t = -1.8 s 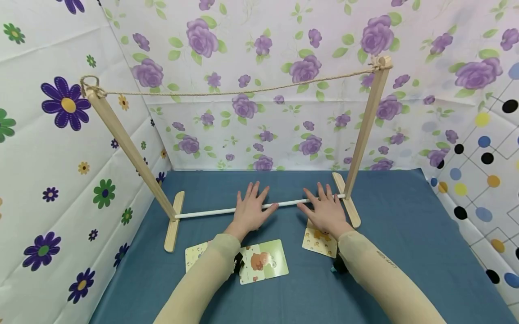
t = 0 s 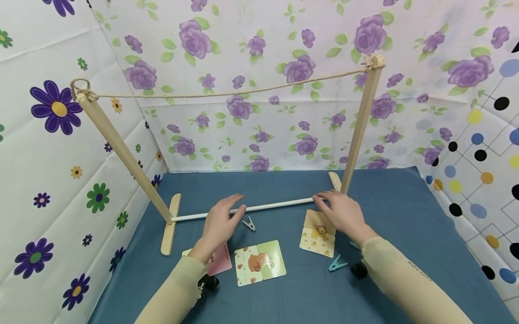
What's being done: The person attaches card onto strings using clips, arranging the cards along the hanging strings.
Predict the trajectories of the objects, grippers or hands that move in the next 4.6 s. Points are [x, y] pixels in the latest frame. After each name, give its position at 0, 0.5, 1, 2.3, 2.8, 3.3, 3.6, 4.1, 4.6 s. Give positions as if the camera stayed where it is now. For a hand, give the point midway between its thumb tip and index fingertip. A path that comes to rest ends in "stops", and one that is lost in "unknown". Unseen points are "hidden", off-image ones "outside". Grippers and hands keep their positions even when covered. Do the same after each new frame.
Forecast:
left hand: [243, 200] [221, 202] [202, 202] [149, 203] [150, 197] [154, 195] [154, 195] [159, 196] [161, 197]
right hand: [311, 197] [322, 193] [332, 188] [353, 174] [350, 170] [346, 169] stops

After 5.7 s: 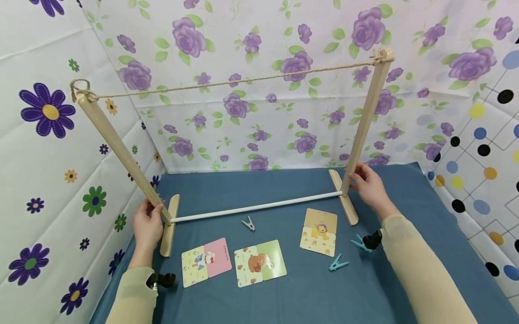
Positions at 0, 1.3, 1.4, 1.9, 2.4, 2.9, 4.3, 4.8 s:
wooden rack with string and white crossbar: [257, 206] [270, 204] [272, 203] [279, 201] [285, 199] [289, 197] stops
left hand: [158, 197] [175, 188] [176, 187] [186, 183] [193, 180] [197, 178] [198, 177] [195, 180]
right hand: [343, 168] [360, 168] [361, 167] [371, 168] [378, 167] [382, 167] [386, 167] [388, 170]

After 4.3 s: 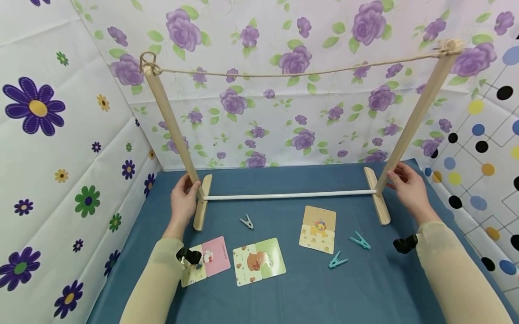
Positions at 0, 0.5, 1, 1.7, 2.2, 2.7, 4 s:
left hand: [195, 175] [192, 178] [186, 187] [186, 198] [193, 208] [209, 222] [216, 251]
right hand: [384, 164] [387, 167] [387, 172] [385, 182] [376, 185] [360, 188] [318, 201]

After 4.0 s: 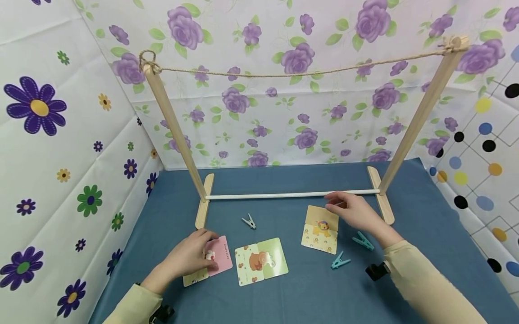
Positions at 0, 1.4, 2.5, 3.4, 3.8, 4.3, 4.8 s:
right hand: [321, 201] [275, 206] [249, 213] [243, 213] stops

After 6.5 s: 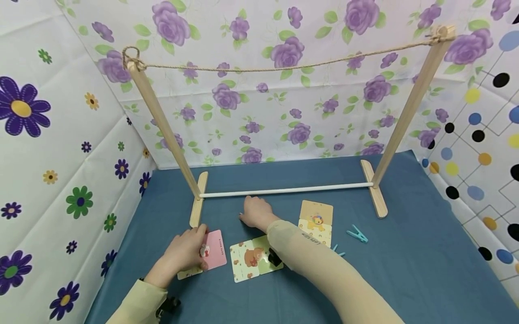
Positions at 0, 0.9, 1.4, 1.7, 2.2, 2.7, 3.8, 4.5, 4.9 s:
pink and yellow cartoon card: [204, 255] [202, 255] [202, 255] [201, 255] [200, 250] [200, 244] [209, 223] [213, 220] [218, 218]
white clothespin: [242, 214] [245, 209] [250, 207] [251, 208] [254, 212] [254, 209] [263, 203] [268, 196] [272, 191]
left hand: [208, 248] [201, 239] [201, 238] [199, 238] [195, 234] [193, 232] [198, 219] [202, 217] [205, 214]
right hand: [242, 207] [241, 207] [247, 210] [249, 210] [249, 204] [250, 202] [259, 198] [266, 190] [271, 188]

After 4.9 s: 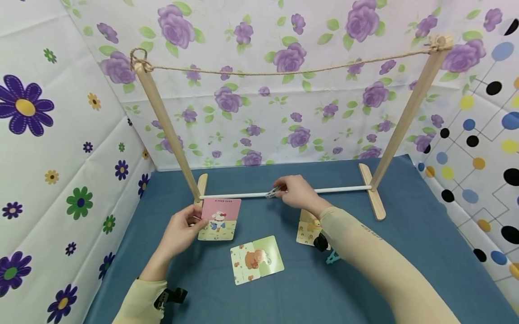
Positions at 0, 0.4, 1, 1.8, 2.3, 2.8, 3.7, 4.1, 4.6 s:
pink and yellow cartoon card: [219, 220] [221, 216] [223, 210] [225, 205] [226, 200] [228, 194] [236, 179] [235, 175] [235, 171]
white clothespin: [273, 193] [277, 186] [280, 179] [282, 169] [284, 164] [285, 160] [290, 150] [290, 145] [287, 141]
left hand: [206, 216] [208, 212] [210, 208] [211, 203] [213, 199] [216, 192] [223, 177] [221, 174] [220, 170]
right hand: [271, 190] [274, 184] [278, 177] [283, 168] [286, 162] [289, 156] [292, 145] [292, 139] [291, 134]

